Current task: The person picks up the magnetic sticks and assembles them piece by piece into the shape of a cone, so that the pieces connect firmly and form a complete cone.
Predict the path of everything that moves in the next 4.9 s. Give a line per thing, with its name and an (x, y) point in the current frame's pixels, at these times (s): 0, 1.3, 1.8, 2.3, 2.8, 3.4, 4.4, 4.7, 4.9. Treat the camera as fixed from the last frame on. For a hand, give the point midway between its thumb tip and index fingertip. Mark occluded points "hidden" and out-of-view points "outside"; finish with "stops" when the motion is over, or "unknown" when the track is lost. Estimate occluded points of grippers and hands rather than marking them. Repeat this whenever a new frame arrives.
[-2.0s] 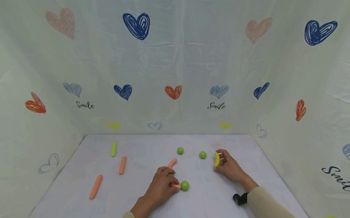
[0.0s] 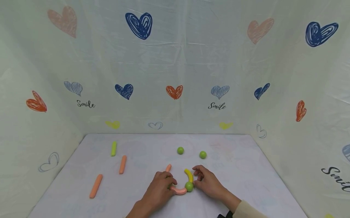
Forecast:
green magnetic ball: (180, 151) (180, 151) (180, 151) (180, 151) (181, 150) (178, 150) (176, 157) (176, 161) (175, 164)
left hand: (175, 192) (171, 184) (169, 161) (173, 151) (180, 149) (178, 153) (175, 159) (175, 164) (175, 166)
right hand: (190, 178) (187, 186) stops

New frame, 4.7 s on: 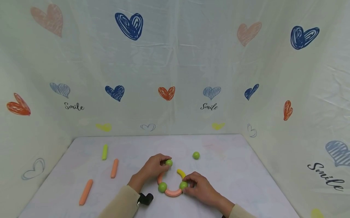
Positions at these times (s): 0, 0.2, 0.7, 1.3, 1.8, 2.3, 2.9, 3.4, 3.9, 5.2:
yellow curved magnetic stick: (182, 173) (182, 173) (182, 173) (182, 173) (182, 173) (182, 173) (182, 173) (182, 173) (180, 173) (173, 168)
pink curved magnetic stick: (173, 194) (173, 194) (173, 194) (173, 194) (173, 194) (173, 194) (173, 194) (173, 194) (174, 193) (183, 184)
pink curved magnetic stick: (160, 178) (160, 178) (160, 178) (160, 178) (160, 178) (160, 178) (160, 178) (160, 178) (162, 182) (164, 185)
green magnetic ball: (184, 186) (184, 186) (184, 186) (184, 186) (184, 186) (183, 186) (183, 185) (183, 185) (183, 185) (183, 171)
green magnetic ball: (162, 187) (162, 187) (162, 187) (162, 187) (162, 187) (162, 187) (162, 187) (162, 187) (162, 187) (173, 190)
green magnetic ball: (169, 163) (168, 166) (169, 168) (172, 170) (172, 170) (172, 169) (172, 169) (172, 169) (172, 169) (164, 171)
left hand: (168, 165) (169, 167) (168, 171) (172, 173) (172, 172) (171, 171) (172, 171) (171, 171) (169, 171) (163, 172)
right hand: (181, 188) (181, 188) (181, 188) (181, 189) (181, 189) (180, 188) (180, 188) (181, 187) (181, 186) (184, 174)

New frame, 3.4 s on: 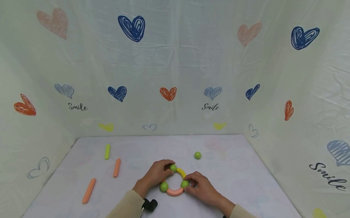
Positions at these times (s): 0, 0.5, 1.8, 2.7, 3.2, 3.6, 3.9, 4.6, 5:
yellow curved magnetic stick: (182, 172) (182, 172) (175, 167) stops
pink curved magnetic stick: (175, 193) (175, 192) (184, 184) stops
green magnetic ball: (185, 185) (185, 184) (184, 171) stops
green magnetic ball: (164, 187) (164, 187) (174, 189) stops
green magnetic ball: (173, 168) (173, 168) (165, 171) stops
left hand: (173, 171) (171, 171) (165, 172) (165, 173) (152, 166) (122, 159) (114, 161) (120, 166) (120, 165)
right hand: (182, 187) (182, 186) (185, 174) (182, 172) stops

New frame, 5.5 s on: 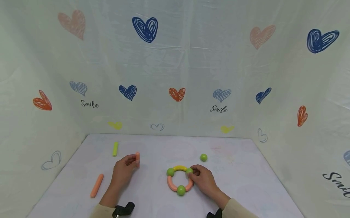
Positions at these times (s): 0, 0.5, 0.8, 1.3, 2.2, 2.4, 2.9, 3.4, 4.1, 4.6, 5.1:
pink curved magnetic stick: (190, 185) (190, 185) (190, 185) (190, 185) (190, 185) (190, 185) (189, 184) (185, 186) (178, 184) stops
pink curved magnetic stick: (171, 184) (171, 184) (171, 184) (171, 184) (171, 184) (171, 184) (170, 181) (170, 176) (170, 167) stops
green magnetic ball: (181, 191) (181, 191) (181, 191) (181, 191) (181, 191) (181, 191) (181, 190) (175, 186) (168, 177) stops
green magnetic ball: (171, 172) (171, 172) (171, 172) (171, 172) (171, 172) (171, 172) (171, 173) (173, 167) (177, 163) stops
pink straight magnetic stick: (138, 159) (163, 160) (170, 162) (172, 164) (171, 164) (171, 164) (172, 164) (175, 159) (178, 155) stops
left hand: (134, 160) (161, 161) (169, 163) (170, 170) (169, 171) (166, 171) (170, 183) (167, 178) (167, 180) (166, 177) (161, 175)
right hand: (187, 174) (187, 174) (187, 173) (187, 173) (187, 173) (187, 173) (187, 173) (189, 175) (186, 180) stops

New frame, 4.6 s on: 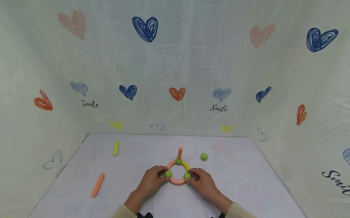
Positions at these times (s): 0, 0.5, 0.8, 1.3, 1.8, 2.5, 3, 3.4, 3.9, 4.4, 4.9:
yellow curved magnetic stick: (186, 166) (186, 165) (186, 165) (186, 165) (186, 165) (186, 165) (186, 165) (186, 165) (186, 165) (188, 171) (188, 175)
green magnetic ball: (188, 176) (187, 176) (187, 176) (187, 176) (187, 177) (187, 176) (187, 176) (187, 176) (185, 179) (184, 182) (181, 183)
green magnetic ball: (179, 161) (179, 161) (179, 161) (179, 161) (179, 161) (179, 161) (179, 161) (179, 161) (179, 161) (184, 164) (186, 166)
pink straight magnetic stick: (180, 153) (181, 153) (181, 153) (181, 153) (181, 153) (181, 153) (181, 153) (181, 153) (181, 153) (185, 156) (187, 158)
pink straight magnetic stick: (98, 185) (98, 185) (98, 185) (100, 181) (100, 179) (107, 169) (144, 162) (164, 163) (168, 166) (167, 163) (168, 160)
left hand: (167, 176) (161, 174) (138, 172) (97, 182) (97, 182) (105, 168) (142, 163) (163, 165) (167, 172) (166, 170) (166, 169)

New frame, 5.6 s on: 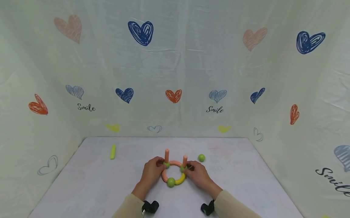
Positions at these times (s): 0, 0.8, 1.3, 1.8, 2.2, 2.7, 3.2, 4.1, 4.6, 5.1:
lime straight magnetic stick: (113, 152) (113, 152) (113, 152) (113, 151) (120, 152) (122, 156) (127, 153) (161, 164) (171, 172) (168, 173)
left hand: (163, 165) (163, 164) (134, 152) (109, 150) (112, 153) (118, 158) (124, 155) (160, 167) (170, 176) (167, 181)

